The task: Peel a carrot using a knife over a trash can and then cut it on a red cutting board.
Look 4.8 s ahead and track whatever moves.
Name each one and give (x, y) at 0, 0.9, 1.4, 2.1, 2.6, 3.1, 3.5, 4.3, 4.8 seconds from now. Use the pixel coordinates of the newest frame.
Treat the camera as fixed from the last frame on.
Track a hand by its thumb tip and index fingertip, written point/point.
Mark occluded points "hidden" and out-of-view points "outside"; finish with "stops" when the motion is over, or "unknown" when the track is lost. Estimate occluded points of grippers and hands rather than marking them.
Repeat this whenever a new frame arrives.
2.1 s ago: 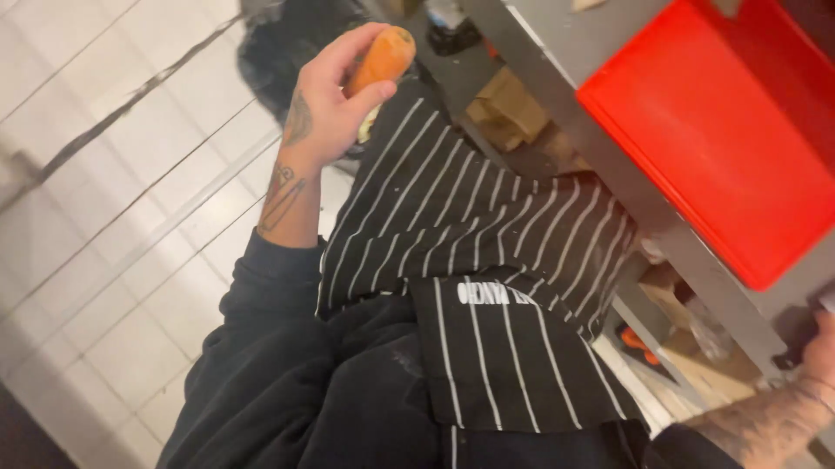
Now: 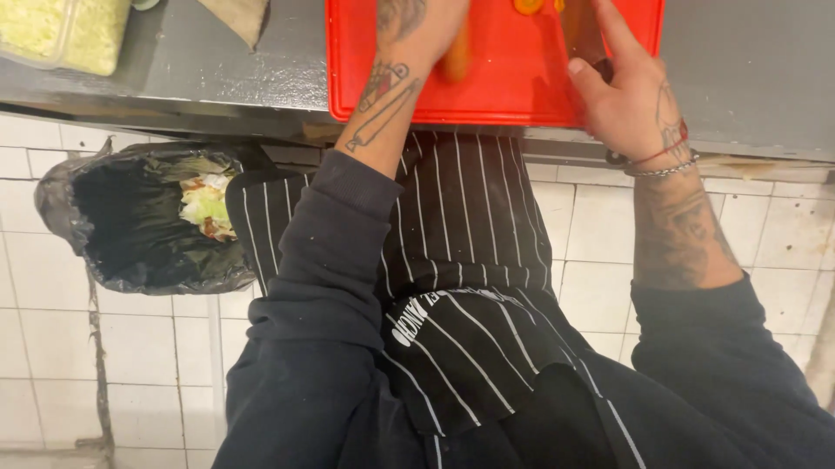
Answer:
carrot: (455, 52) outside (463, 8) (436, 25) (436, 25) (436, 25) (354, 80) (173, 259) (179, 267)
black-handled chef's knife: (574, 33) (523, 12) (589, 16) outside (713, 88) outside outside (123, 204) (134, 210)
carrot end pieces: (528, 5) (528, 5) (528, 5) (271, 171) (149, 250) hidden hidden hidden hidden
left hand: outside/(456, 8) outside (490, 4)/outside (611, 56)/(615, 40) (177, 234)/(153, 228) (346, 145)/(301, 90) (352, 110)/(327, 64) (112, 244)/(132, 213) (119, 249)/(139, 219)
right hand: (577, 68)/outside (540, 57)/outside (591, 38)/outside (641, 24)/outside (717, 30)/(704, 68) (669, 23)/(661, 40) (634, 37)/(628, 54) (167, 245)/(149, 208) (176, 249)/(159, 208)

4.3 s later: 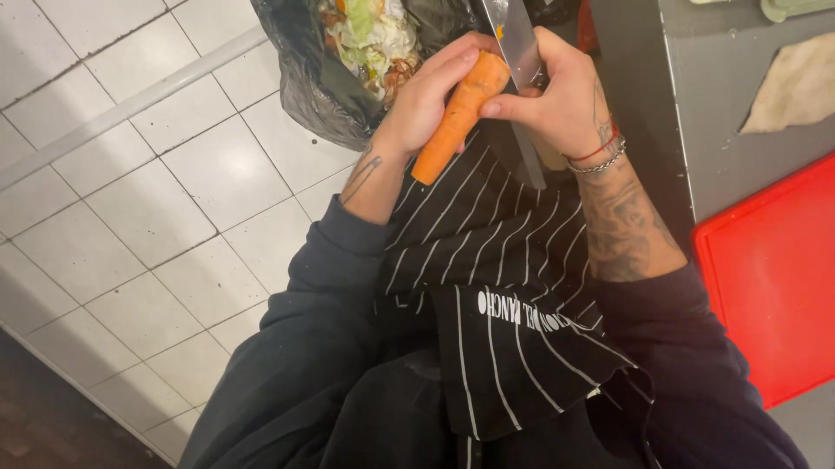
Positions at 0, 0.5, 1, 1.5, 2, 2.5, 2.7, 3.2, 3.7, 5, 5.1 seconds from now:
carrot: (459, 117) (455, 130) (453, 133) (441, 121) (420, 114) (421, 110) (422, 111) (426, 110) (423, 120) (433, 113) (432, 111)
black-handled chef's knife: (514, 39) (509, 53) (505, 56) (493, 46) (461, 43) (468, 38) (469, 34) (478, 31) (458, 41) (477, 34) (471, 31)
left hand: (464, 50)/(501, 50) (464, 64)/(498, 63) (467, 70)/(497, 57) (448, 60)/(478, 44) (422, 45)/(455, 21) (423, 38)/(458, 20) (422, 46)/(456, 32) (424, 40)/(458, 29) (428, 49)/(463, 34) (429, 39)/(463, 10) (432, 36)/(467, 11)
right hand: (482, 110)/(507, 61) (478, 120)/(510, 73) (479, 125)/(504, 80) (463, 112)/(506, 67) (445, 91)/(476, 60) (438, 88)/(477, 29) (442, 94)/(484, 42) (443, 85)/(486, 21) (450, 95)/(484, 60) (446, 88)/(498, 45) (446, 91)/(497, 50)

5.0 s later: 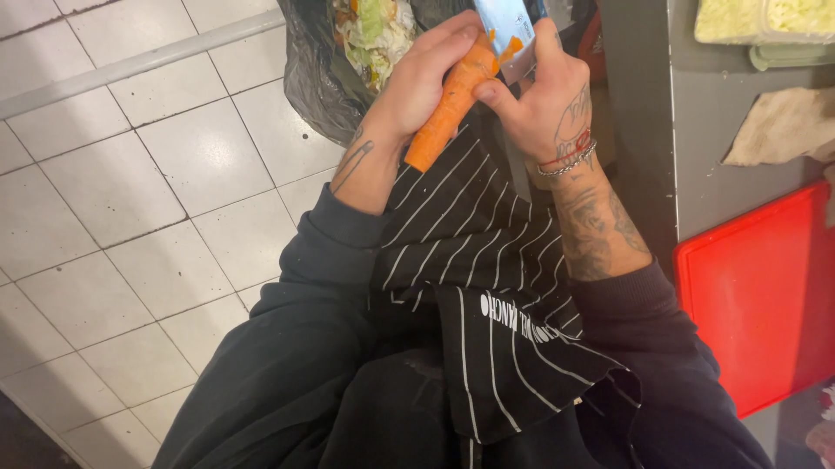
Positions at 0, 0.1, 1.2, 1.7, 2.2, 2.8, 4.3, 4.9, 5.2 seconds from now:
carrot: (451, 104) (451, 102) (448, 104) (444, 102) (364, 22) (388, 101) (365, 115) (344, 94) (352, 95)
black-handled chef's knife: (508, 31) (502, 28) (457, 42) (462, 30) (462, 21) (366, 91) (390, 78) (334, 68) (337, 65)
left hand: (461, 30)/(495, 9) (464, 27)/(498, 10) (446, 25)/(476, 23) (445, 12)/(473, 15) outside (381, 130)/(380, 107) (365, 152)/(368, 122) (352, 124)/(354, 101) (360, 121)/(357, 105)
right hand: (471, 79)/(525, 46) (471, 82)/(523, 51) (455, 106)/(494, 68) (455, 89)/(497, 56) (463, 67)/(471, 45) (402, 137)/(404, 111) (415, 105)/(403, 74) (379, 106)/(362, 76) (383, 105)/(369, 76)

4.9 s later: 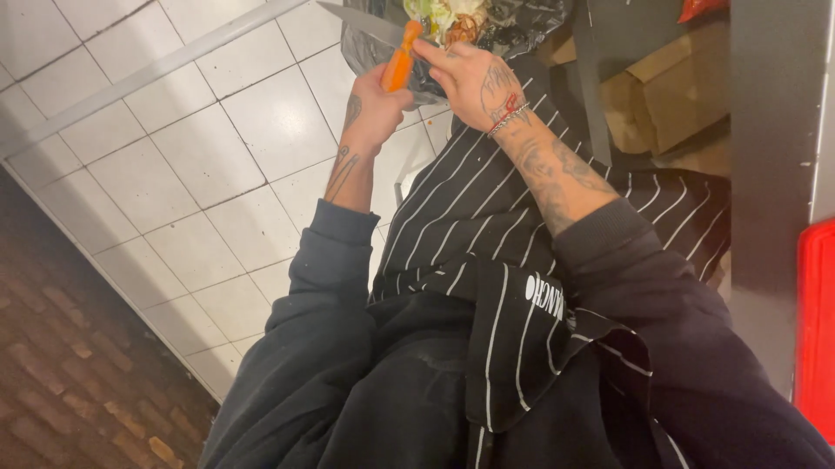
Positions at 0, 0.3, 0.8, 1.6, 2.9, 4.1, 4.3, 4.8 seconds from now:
carrot: (401, 60) (410, 60) (423, 45) (433, 19) (418, 26) stops
black-handled chef's knife: (389, 33) (393, 29) outside (523, 6) (399, 7) outside (396, 5) outside
left hand: (409, 92)/(411, 67) (417, 88)/(415, 70) (420, 77)/(413, 57) (425, 43)/(435, 24) (426, 62)/(426, 31) (426, 71)/(426, 39) (427, 70)/(425, 40) (426, 72)/(423, 33)
right hand: (436, 71)/(418, 39) (441, 69)/(426, 37) (467, 37)/(450, 2) (529, 26)/outside (446, 50)/(423, 17) (453, 41)/(432, 6) (453, 42)/(433, 12) (444, 43)/(423, 7)

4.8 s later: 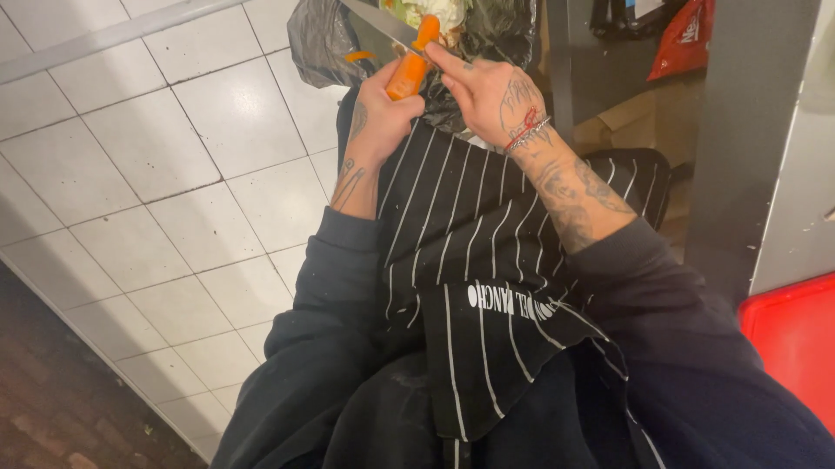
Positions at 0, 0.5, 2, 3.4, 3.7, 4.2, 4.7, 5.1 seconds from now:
black-handled chef's knife: (403, 35) (464, 24) (395, 72) (398, 74) (403, 56) (452, 38) (402, 70) (377, 79)
left hand: (419, 103)/(418, 62) (422, 87)/(418, 54) (418, 114)/(425, 106) (425, 116)/(413, 100) (425, 113)/(411, 93) (417, 86)/(418, 73) (424, 117)/(430, 96) (417, 112)/(422, 102)
right hand: (443, 84)/(426, 46) (482, 50)/(474, 17) (450, 106)/(430, 73) (446, 112)/(428, 78) (448, 95)/(430, 61) (479, 78)/(471, 39) (451, 113)/(432, 84) (439, 116)/(417, 84)

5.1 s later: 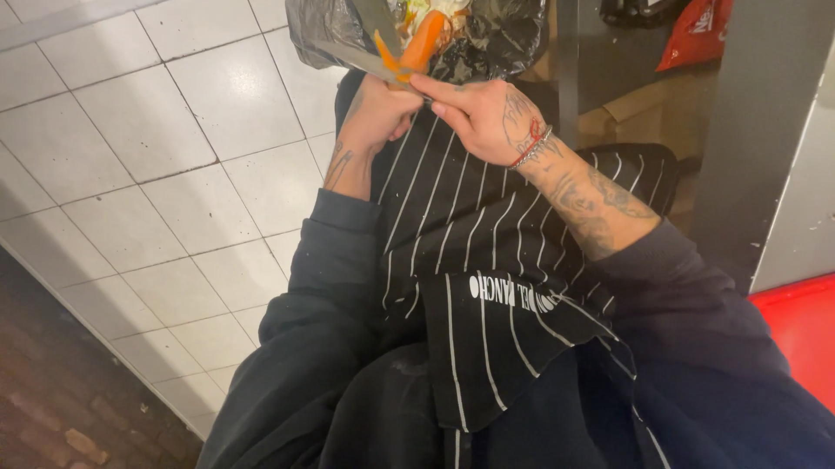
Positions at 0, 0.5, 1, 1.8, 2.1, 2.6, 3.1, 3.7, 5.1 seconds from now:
carrot: (417, 50) (415, 60) (425, 61) (424, 52) (428, 65) (428, 63) (425, 62) (425, 65) (424, 75)
black-handled chef's knife: (378, 66) (388, 55) (429, 2) (391, 77) (410, 46) (409, 41) (400, 51) (403, 44) (409, 28)
left hand: (418, 102)/(424, 92) (418, 106)/(425, 84) (426, 110)/(422, 76) (426, 105)/(431, 98) (427, 107)/(434, 90) (431, 105)/(434, 91) (430, 108)/(432, 82) (427, 105)/(415, 78) (435, 121)/(436, 84)
right hand: (442, 106)/(420, 73) (445, 90)/(426, 56) (465, 61)/(450, 28) (451, 117)/(428, 85) (460, 97)/(440, 64) (457, 89)/(439, 54) (456, 93)/(437, 57) (452, 79)/(437, 44) (464, 73)/(445, 39)

